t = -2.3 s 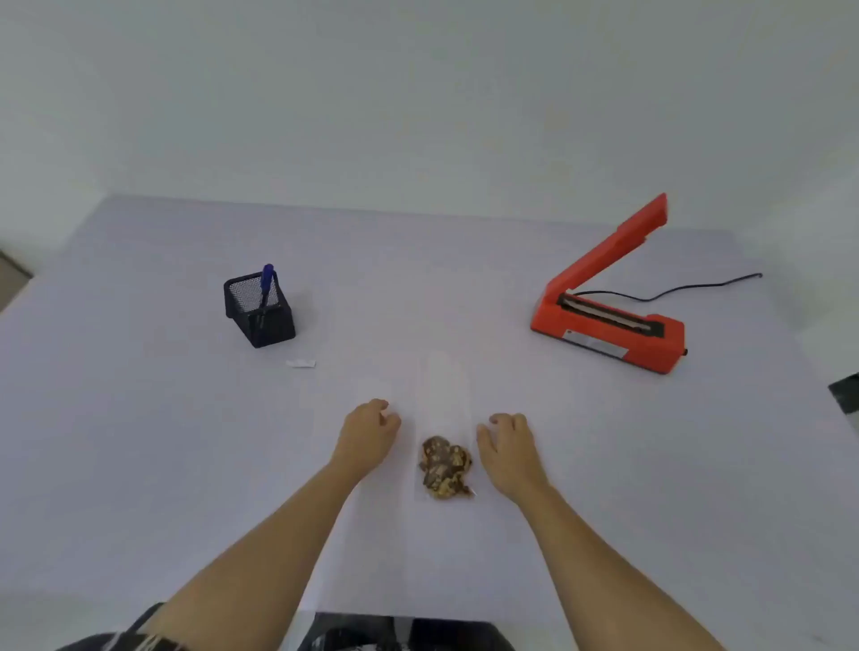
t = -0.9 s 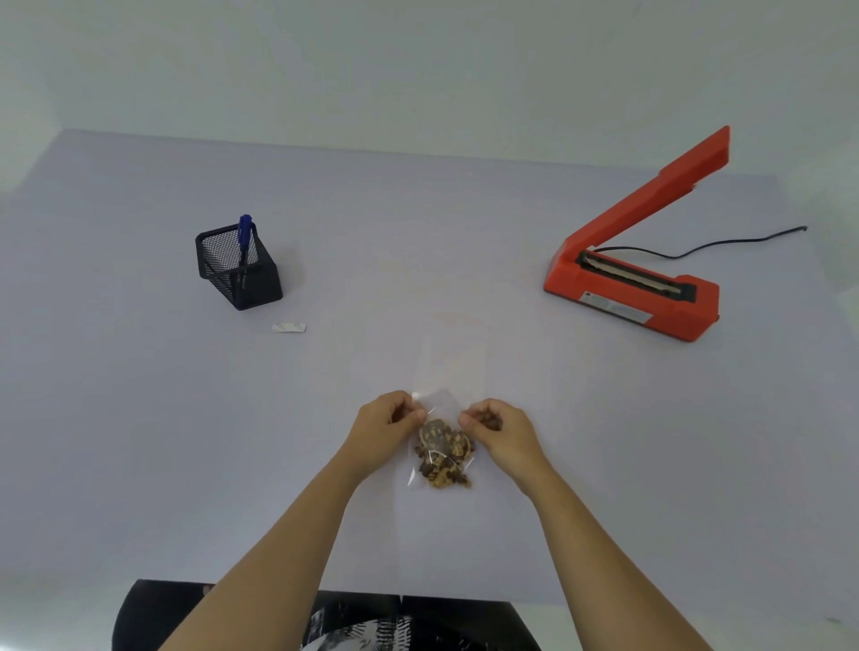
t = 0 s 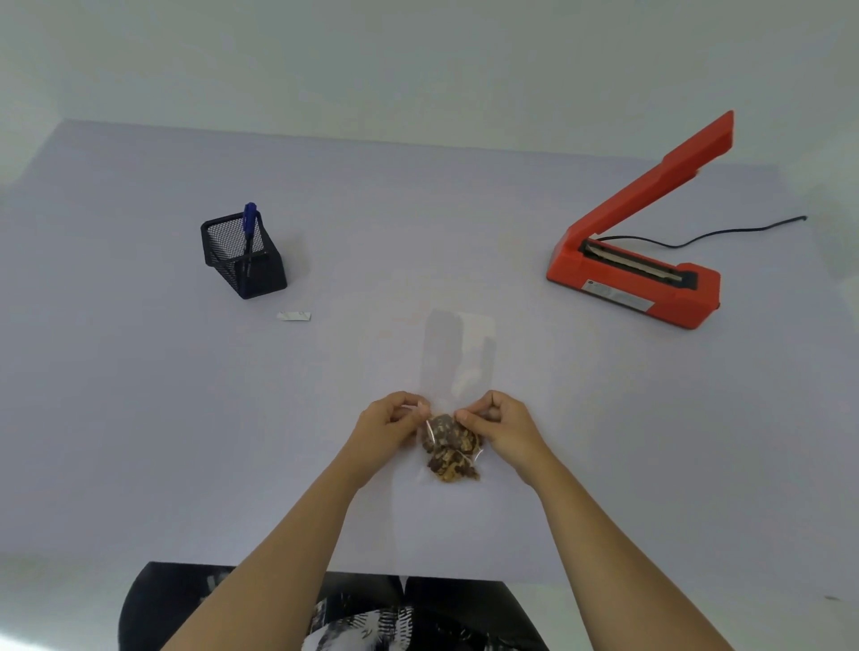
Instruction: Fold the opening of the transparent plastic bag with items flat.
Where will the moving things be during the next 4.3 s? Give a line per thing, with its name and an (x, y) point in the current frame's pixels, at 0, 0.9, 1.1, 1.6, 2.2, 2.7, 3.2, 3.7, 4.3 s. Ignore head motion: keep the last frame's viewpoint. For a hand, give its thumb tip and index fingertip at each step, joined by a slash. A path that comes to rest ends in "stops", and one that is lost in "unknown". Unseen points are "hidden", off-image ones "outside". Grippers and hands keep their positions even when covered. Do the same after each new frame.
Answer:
left hand: (430, 415)/(429, 411) (444, 423)/(434, 413) (451, 426)/(437, 424) (446, 419)/(437, 421) (436, 413)/(438, 412) (434, 409)/(429, 409) (427, 413)/(409, 418) (424, 409)/(420, 395) (421, 397)/(432, 397)
right hand: (457, 415)/(470, 416) (458, 413)/(469, 414) (457, 415)/(470, 416) (458, 418)/(475, 418) (459, 419)/(467, 418) (471, 414)/(474, 403) (472, 420)/(485, 406) (473, 418)/(472, 394) (466, 403)/(462, 401)

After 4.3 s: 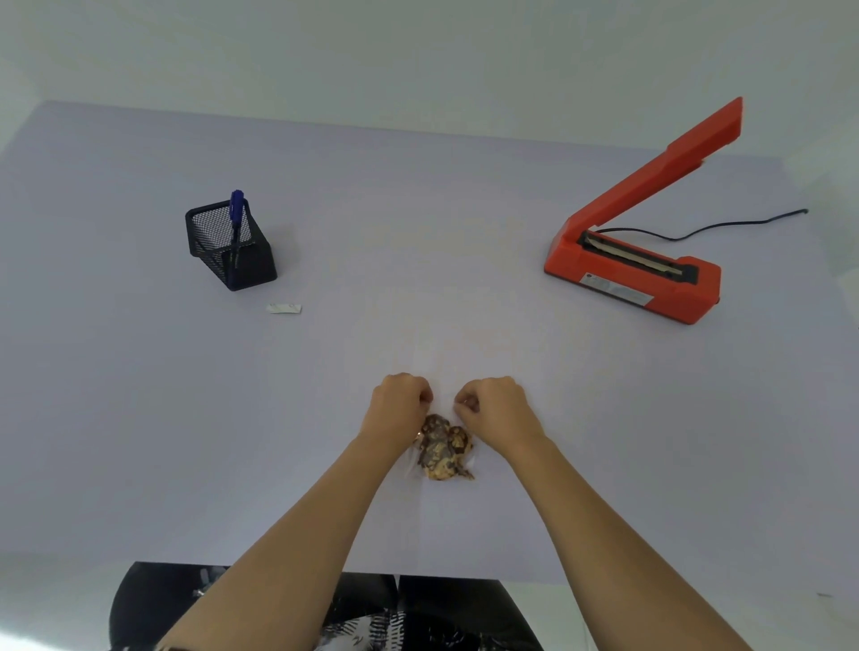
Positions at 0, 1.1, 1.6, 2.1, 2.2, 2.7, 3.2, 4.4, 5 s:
left hand: (414, 392)/(426, 391) (422, 399)/(433, 393) (433, 400)/(438, 355) (435, 404)/(437, 330) (434, 403)/(437, 330) (435, 399)/(441, 357) (435, 405)/(440, 332) (438, 398)/(444, 344) (437, 401)/(435, 320)
right hand: (460, 398)/(456, 396) (454, 405)/(452, 391) (450, 405)/(454, 362) (447, 405)/(457, 328) (448, 403)/(457, 326) (451, 401)/(447, 370) (449, 404)/(457, 329) (450, 402)/(451, 350) (453, 404)/(471, 333)

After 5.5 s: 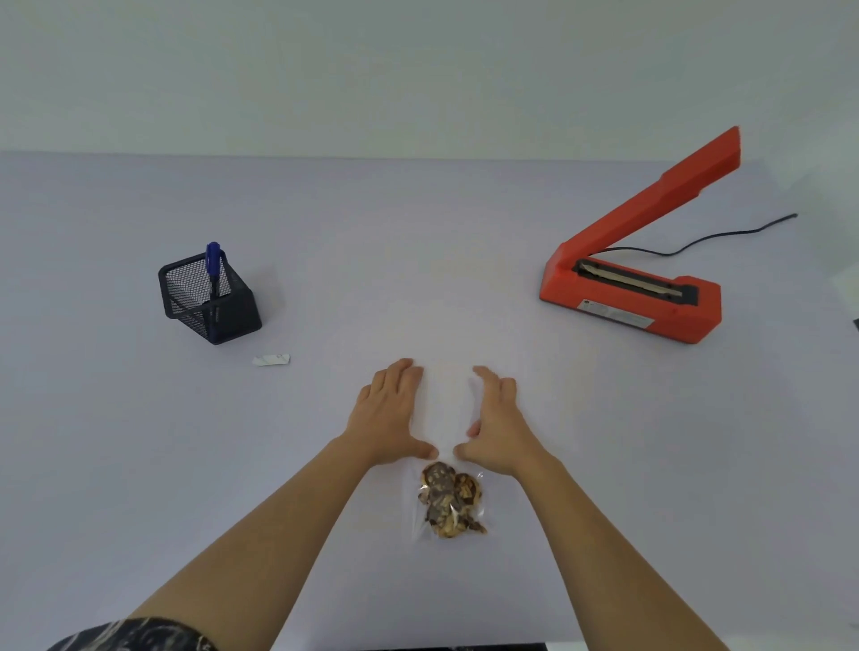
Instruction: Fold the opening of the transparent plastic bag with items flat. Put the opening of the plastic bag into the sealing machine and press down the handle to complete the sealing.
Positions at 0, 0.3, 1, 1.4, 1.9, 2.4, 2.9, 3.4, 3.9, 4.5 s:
transparent plastic bag with brown items: (448, 470) (446, 471) (449, 469) (449, 469) (449, 469) (449, 469) (449, 469) (449, 468) (452, 467) (466, 464)
red heat sealing machine: (631, 291) (631, 291) (631, 291) (631, 291) (635, 309) (639, 352) stops
left hand: (440, 449)/(418, 364) (440, 448)/(420, 369) (415, 383)/(421, 352) (526, 312)/(522, 275) (540, 318)/(549, 280) (532, 345)/(549, 310) (419, 393)/(405, 371) (423, 415)/(400, 419) (424, 416)/(428, 426) (443, 416)/(452, 420)
right hand: (456, 449)/(469, 373) (458, 425)/(462, 385) (496, 378)/(496, 369) (671, 331)/(708, 317) (685, 372)/(719, 335) (693, 422)/(732, 383) (519, 418)/(509, 391) (477, 407)/(469, 375) (477, 408)/(470, 375) (609, 372)/(609, 354)

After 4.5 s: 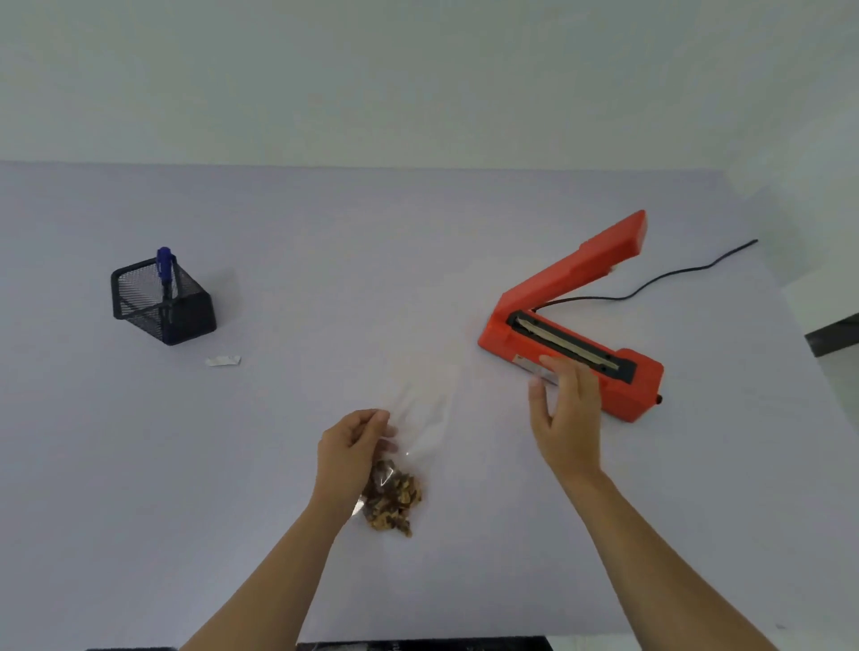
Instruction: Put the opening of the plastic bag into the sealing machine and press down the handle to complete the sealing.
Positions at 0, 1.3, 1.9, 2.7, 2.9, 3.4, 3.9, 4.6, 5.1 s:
transparent plastic bag with brown items: (401, 463) (538, 428) (535, 424) (534, 428) stops
red heat sealing machine: (569, 352) (565, 352) (608, 350) (577, 351) (575, 353) (567, 353) stops
left hand: (381, 416)/(390, 420) (526, 375)/(534, 387) (524, 377)/(528, 389) stops
right hand: (537, 375)/(543, 358) (650, 372)/(659, 341) (638, 239)/(616, 212) (679, 321)/(655, 301) (676, 332)/(655, 309) (653, 353)/(638, 333) stops

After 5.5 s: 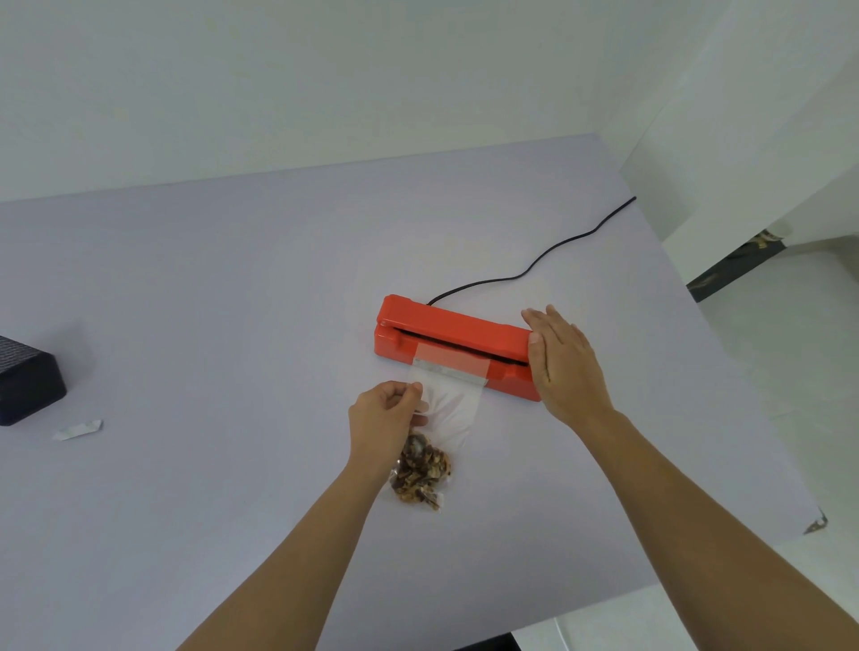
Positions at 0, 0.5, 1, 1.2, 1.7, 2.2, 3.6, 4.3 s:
transparent plastic bag with brown items: (434, 435) (434, 435) (435, 433) (435, 431) (450, 404) (456, 399) (306, 458) (290, 495)
red heat sealing machine: (459, 346) (465, 345) (462, 345) (462, 343) (459, 341) (458, 342) (487, 327) (487, 327)
left hand: (415, 385)/(421, 393) (414, 387)/(421, 395) (417, 386)/(423, 397) (422, 374)/(423, 396) (423, 352)/(431, 363) (433, 340)/(438, 342) (248, 420)/(263, 429) (253, 417)/(243, 423)
right hand: (539, 334)/(528, 311) (494, 282)/(532, 219) (495, 315)/(520, 277) (499, 391)/(538, 318) (502, 381)/(536, 319) (502, 379)/(539, 317) (318, 523)/(312, 505) (299, 521)/(321, 481)

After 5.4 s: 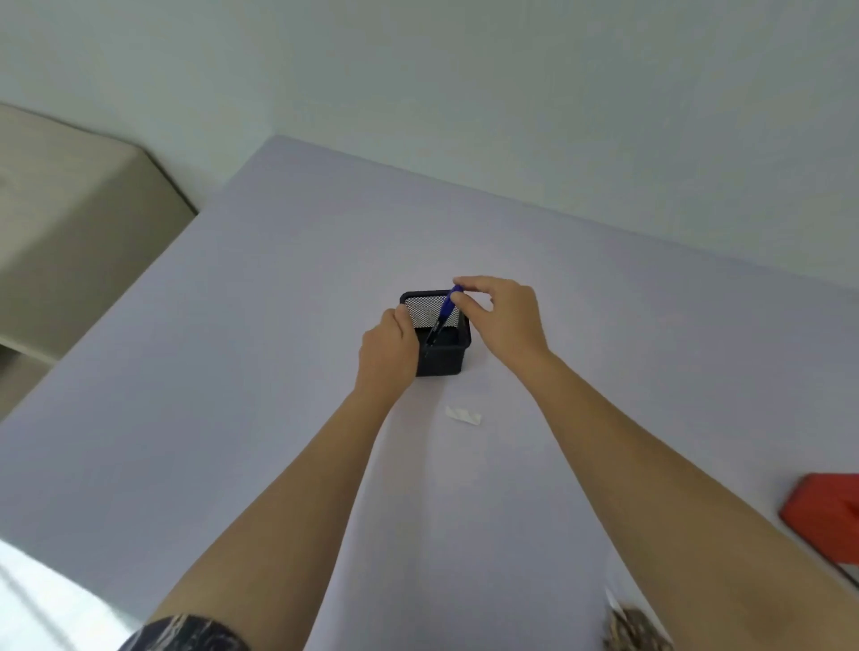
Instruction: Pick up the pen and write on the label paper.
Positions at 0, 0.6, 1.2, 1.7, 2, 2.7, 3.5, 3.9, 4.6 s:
blue marker pen: (443, 315) (523, 254) (723, 334) (749, 348) (627, 398) (565, 452) (555, 459) stops
small blue pen cap: hidden (467, 308) (624, 396) (531, 500) (431, 454) (401, 451) (371, 447) stops
left hand: (394, 312)/(401, 328) (472, 311)/(479, 303) (630, 394)/(630, 430) (527, 499)/(554, 546) (423, 463)/(425, 455) (421, 454)/(424, 443) (468, 452)/(466, 453) (472, 445)/(472, 442) (470, 452)/(468, 442)
right hand: (454, 293)/(453, 280) (592, 192)/(586, 178) (675, 318)/(659, 374) (702, 323)/(689, 362) (600, 363)/(577, 410) (523, 416)/(529, 442) (518, 416)/(520, 442) stops

